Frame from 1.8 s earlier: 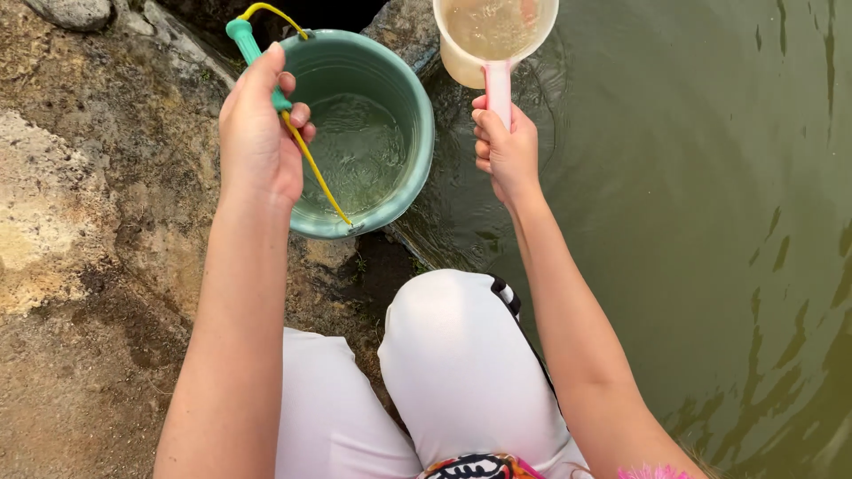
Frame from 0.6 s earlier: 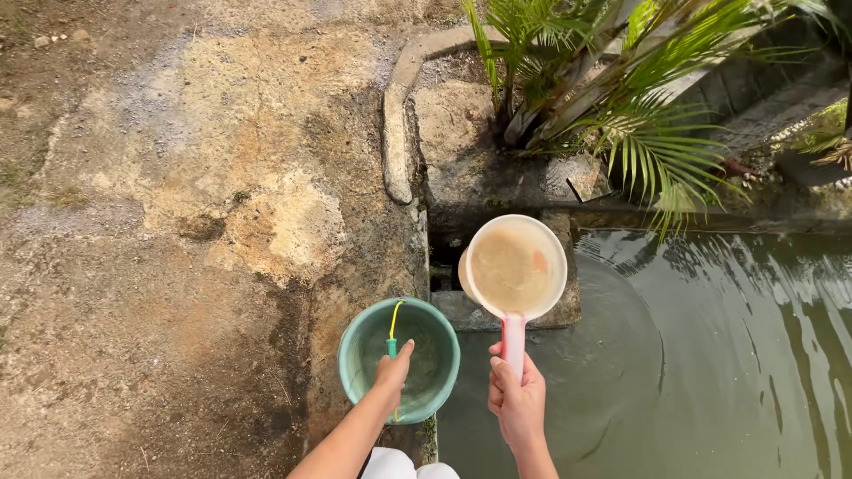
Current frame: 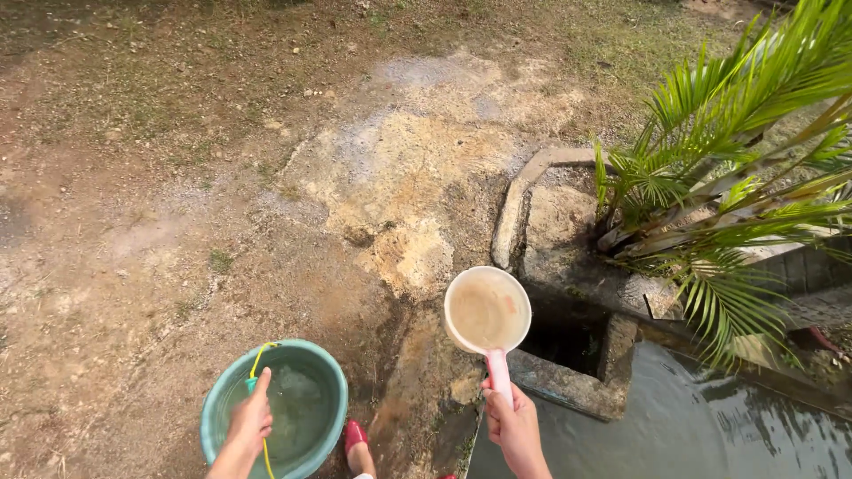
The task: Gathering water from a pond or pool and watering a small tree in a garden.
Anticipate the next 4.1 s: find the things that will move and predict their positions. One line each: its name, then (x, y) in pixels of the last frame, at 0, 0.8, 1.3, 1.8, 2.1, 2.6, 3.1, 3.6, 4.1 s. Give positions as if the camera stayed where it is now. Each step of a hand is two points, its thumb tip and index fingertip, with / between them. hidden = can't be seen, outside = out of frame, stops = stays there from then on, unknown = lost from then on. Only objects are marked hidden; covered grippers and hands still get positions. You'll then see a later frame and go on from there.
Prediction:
green bucket with yellow handle: (276, 410) (227, 291) (309, 89) outside outside outside outside outside outside
white water dipper with pink handle: (487, 314) (312, 141) (352, 8) outside outside outside outside outside outside
left hand: (266, 373)/(258, 405) (191, 228)/(196, 261) (292, 42)/(293, 75) outside outside outside outside outside outside
right hand: (490, 393)/(483, 386) (338, 205)/(333, 203) (374, 66)/(368, 67) outside outside outside outside outside outside

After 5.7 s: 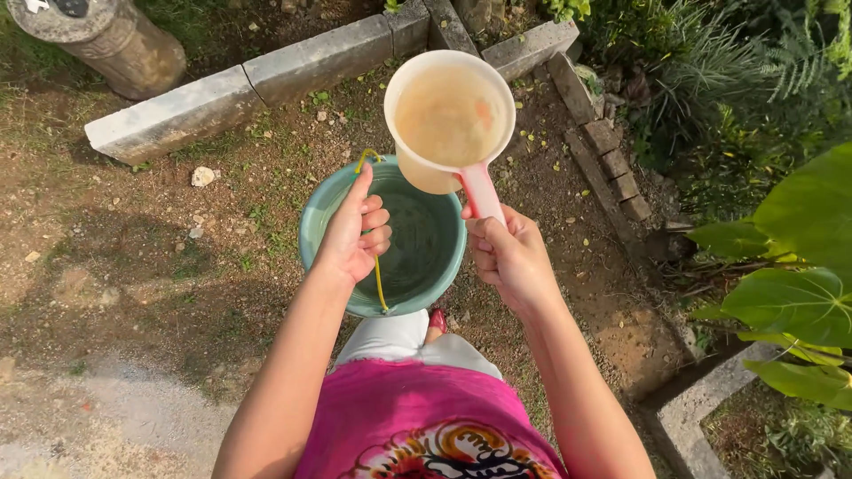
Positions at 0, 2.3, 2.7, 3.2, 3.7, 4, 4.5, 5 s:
green bucket with yellow handle: (383, 237) outside outside (462, 10) (453, 26) (449, 9) outside (423, 9)
white water dipper with pink handle: (449, 120) outside outside outside outside outside hidden hidden
left hand: (363, 166)/(358, 212) outside outside outside (422, 6)/(437, 12) outside outside outside
right hand: (476, 223)/(467, 217) outside outside outside outside outside unknown

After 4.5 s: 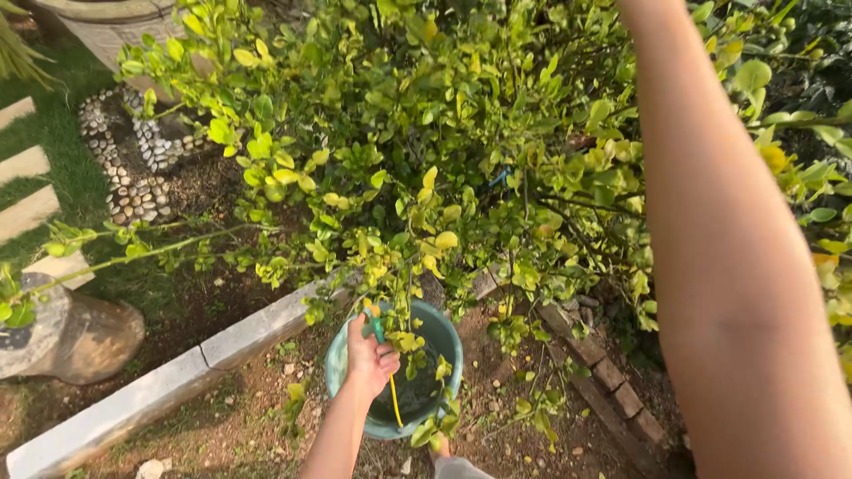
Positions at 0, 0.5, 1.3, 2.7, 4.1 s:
green bucket with yellow handle: (394, 369) (370, 423) outside outside outside
left hand: (360, 314)/(382, 340) (355, 370)/(366, 395) outside outside outside

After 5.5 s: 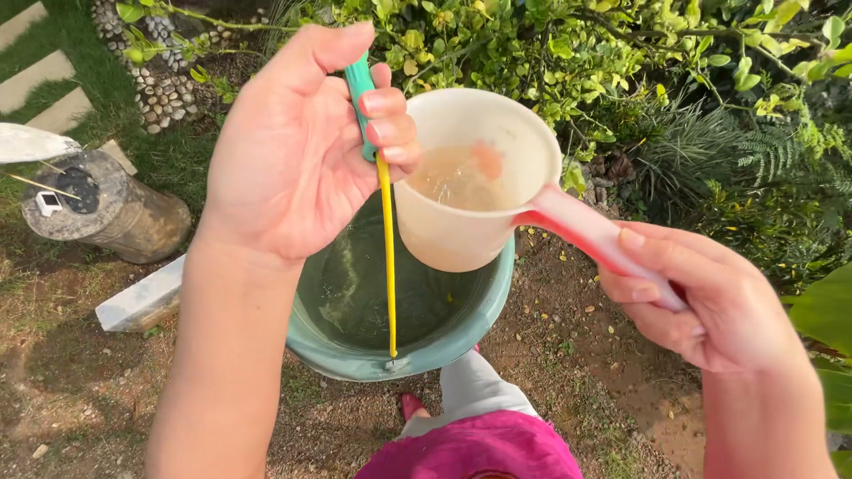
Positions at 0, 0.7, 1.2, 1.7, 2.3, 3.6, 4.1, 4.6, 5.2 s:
green bucket with yellow handle: (393, 286) outside outside outside outside (245, 189) (267, 401) (369, 357) (383, 345)
white water dipper with pink handle: (474, 176) outside outside outside outside (399, 8) (379, 294) (474, 255) (396, 324)
right hand: (645, 232)/(617, 255) outside outside outside outside (445, 35)/(448, 55) (384, 329)/(393, 348) (488, 310)/(488, 323) (439, 377)/(443, 367)

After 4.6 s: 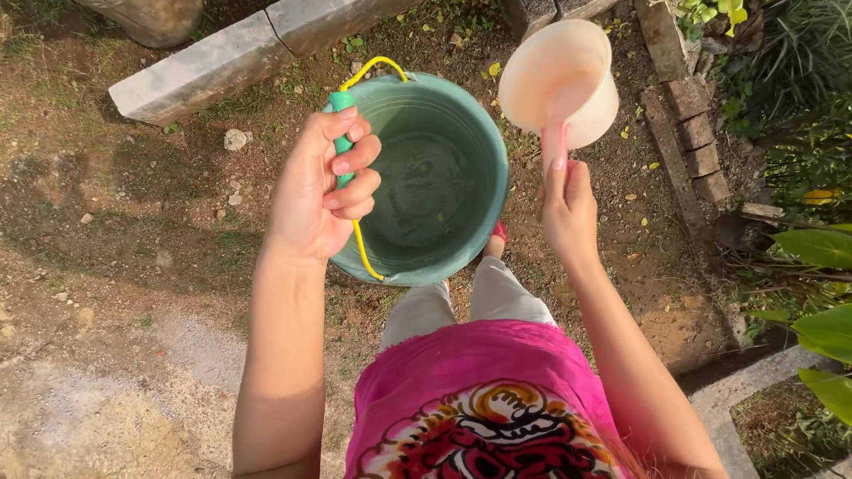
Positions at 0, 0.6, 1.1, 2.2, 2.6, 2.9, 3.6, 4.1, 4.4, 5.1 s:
green bucket with yellow handle: (413, 180) (429, 171) (449, 176) (488, 145) (490, 145) (489, 158) (503, 163) (534, 145) (559, 138) (512, 146)
white water dipper with pink handle: (559, 85) (435, 160) (438, 186) (568, 5) (577, 6) (579, 139) (585, 44) (587, 172) (602, 165) (608, 146)
left hand: (347, 115)/(350, 145) (435, 111)/(433, 150) (453, 122)/(451, 162) (451, 135)/(459, 162) (462, 141)/(469, 165) (464, 151)/(469, 173) (476, 153)/(481, 176) (524, 129)/(526, 151) (568, 122)/(557, 140) (503, 104)/(489, 96)
right hand: (557, 162)/(548, 178) (473, 228)/(478, 218) (439, 231)/(443, 234) (565, 15)/(555, 18) (577, 52)/(568, 54) (587, 163)/(583, 165) (585, 59)/(585, 65) (584, 187)/(578, 212) (566, 190)/(572, 214) (552, 215)/(551, 207)

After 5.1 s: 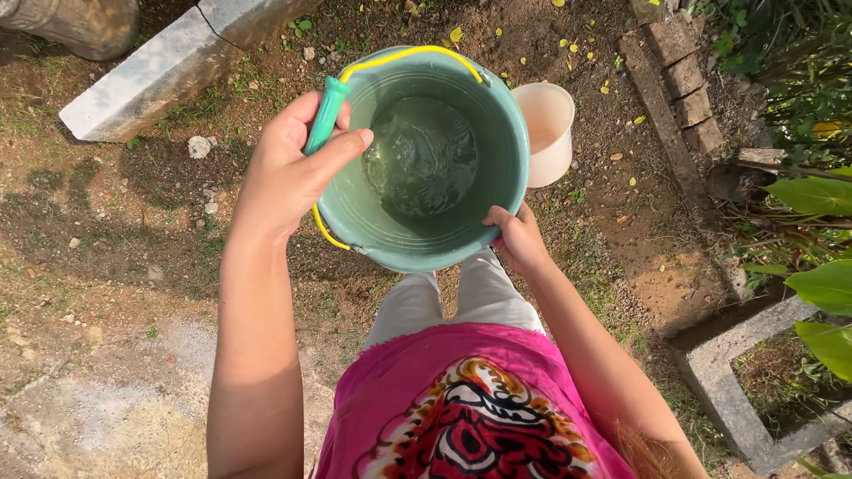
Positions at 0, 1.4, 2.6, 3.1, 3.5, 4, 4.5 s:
green bucket with yellow handle: (418, 158) (295, 131) (267, 112) (382, 148) (478, 116) (511, 92) (515, 103)
white water dipper with pink handle: (542, 133) (438, 153) (402, 128) (510, 126) (580, 40) (606, 23) outside
left hand: (366, 138)/(348, 131) (301, 186)/(304, 172) (324, 164)/(329, 159) (331, 203)/(287, 176) (418, 144)/(393, 119) (450, 112)/(427, 86) (455, 118)/(435, 97)
right hand: (489, 214)/(491, 204) (468, 212)/(467, 214) (435, 185)/(432, 176) (526, 175)/(520, 170) (584, 102)/(579, 108) (630, 61)/(620, 69) outside

